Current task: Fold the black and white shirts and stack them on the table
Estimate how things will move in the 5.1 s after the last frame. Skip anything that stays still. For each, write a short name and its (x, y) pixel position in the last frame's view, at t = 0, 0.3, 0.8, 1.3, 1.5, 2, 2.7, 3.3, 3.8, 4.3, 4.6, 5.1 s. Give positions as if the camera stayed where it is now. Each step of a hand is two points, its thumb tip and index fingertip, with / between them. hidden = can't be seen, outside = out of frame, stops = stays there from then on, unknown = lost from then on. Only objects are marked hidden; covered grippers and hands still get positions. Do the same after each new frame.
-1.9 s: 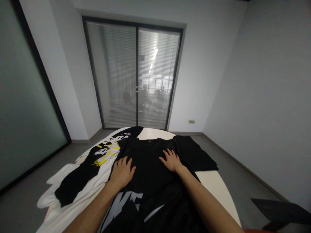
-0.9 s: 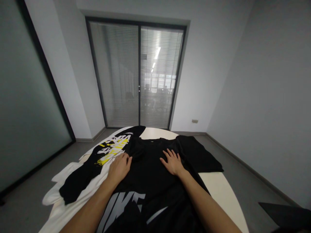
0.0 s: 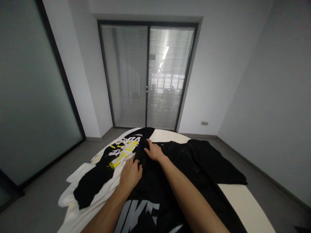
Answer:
black Nike T-shirt: (164, 184) (164, 183) (164, 184) (164, 187) (163, 185) (160, 180) (162, 176) (162, 175) (162, 175) (161, 175) (162, 174) (165, 178)
left hand: (140, 165)/(139, 162) (138, 164)/(136, 158) (133, 163)/(133, 153) (132, 161)/(135, 151) (130, 157)/(136, 147) (133, 150)/(136, 144) (147, 156)/(154, 157) (160, 145)/(159, 142) (152, 137)/(153, 134) (144, 144)/(146, 142) (147, 150)/(148, 148) (145, 167)/(147, 161)
right hand: (145, 149)/(147, 140) (143, 144)/(140, 141) (140, 149)/(139, 140) (171, 161)/(174, 154) (171, 165)/(176, 155) unknown

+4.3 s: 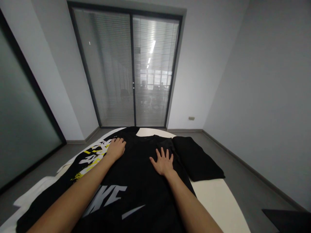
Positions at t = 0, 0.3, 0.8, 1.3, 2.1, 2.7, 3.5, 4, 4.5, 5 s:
black Nike T-shirt: (141, 179) (141, 178) (143, 184) (147, 195) (146, 193) (147, 187) (144, 190) (144, 188) (146, 188) (148, 188)
left hand: (123, 146)/(126, 144) (125, 153)/(127, 150) (121, 174)/(124, 166) (118, 171)/(121, 172) (108, 163)/(110, 160) (112, 162)/(113, 161) (116, 165)/(115, 158) (120, 170)/(122, 160) (109, 189)/(117, 183) (120, 185)/(127, 181)

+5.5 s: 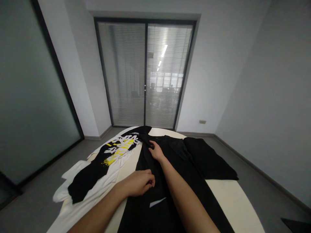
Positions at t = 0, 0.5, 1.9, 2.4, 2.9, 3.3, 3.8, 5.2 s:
black Nike T-shirt: (164, 179) (165, 180) (167, 186) (166, 186) (167, 187) (167, 191) (166, 186) (168, 178)
left hand: (149, 186)/(153, 188) (154, 196)/(162, 195) outside outside (159, 218)/(165, 189) (156, 192)/(159, 175) (155, 188)/(151, 167) unknown
right hand: (150, 149)/(149, 142) (154, 150)/(153, 145) (164, 167)/(161, 166) (164, 167)/(160, 165) (160, 171)/(158, 161) (160, 177)/(158, 166) (151, 155)/(152, 152) (149, 135)/(151, 129)

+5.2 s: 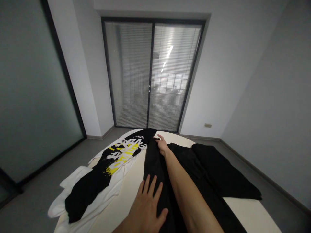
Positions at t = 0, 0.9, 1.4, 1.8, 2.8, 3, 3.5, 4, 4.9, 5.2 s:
black Nike T-shirt: (177, 193) (173, 198) (170, 202) (170, 203) (169, 200) (169, 201) (167, 199) (168, 197) (173, 194) (173, 197)
right hand: (155, 140)/(157, 134) (159, 159)/(160, 154) (177, 170)/(181, 159) (187, 165)/(188, 161) (188, 164)/(185, 152) (185, 162)/(180, 152) (170, 165)/(166, 154) (166, 171)/(171, 161) (191, 189)/(193, 179) (194, 184)/(196, 182)

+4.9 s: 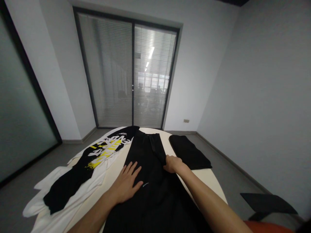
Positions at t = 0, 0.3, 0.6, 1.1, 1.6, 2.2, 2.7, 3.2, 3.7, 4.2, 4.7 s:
left hand: (142, 182)/(141, 167) (140, 178)/(140, 167) (141, 185)/(142, 168) (141, 191)/(154, 183) (145, 179)/(143, 167) (145, 189)/(147, 173) (143, 187)/(146, 173) (142, 189)/(146, 173) (141, 193)/(147, 176) (147, 211)/(159, 189) (154, 226)/(163, 214)
right hand: (164, 167)/(166, 160) (165, 162)/(167, 161) (175, 183)/(173, 173) (158, 178)/(152, 168) (161, 197)/(153, 170) (170, 208)/(159, 177) (163, 223)/(149, 198) outside/(142, 208) outside/(149, 216) (158, 177)/(157, 174) (161, 163)/(161, 162)

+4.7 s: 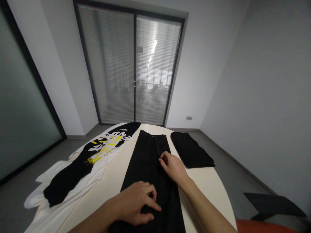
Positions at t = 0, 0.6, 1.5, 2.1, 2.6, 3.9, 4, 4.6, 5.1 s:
left hand: (152, 224)/(162, 212) (155, 226)/(160, 216) (149, 230)/(158, 197) (146, 210)/(157, 200) (143, 177)/(143, 160) (145, 189)/(149, 170) (146, 192)/(150, 171) (146, 204)/(155, 176) (144, 205)/(159, 184)
right hand: (161, 160)/(162, 159) (156, 155)/(156, 156) (155, 162)/(153, 156) (157, 164)/(155, 161) (147, 156)/(150, 155) (150, 152)/(148, 151) (149, 153)/(149, 150) (152, 152)/(154, 147) (158, 151)/(160, 145)

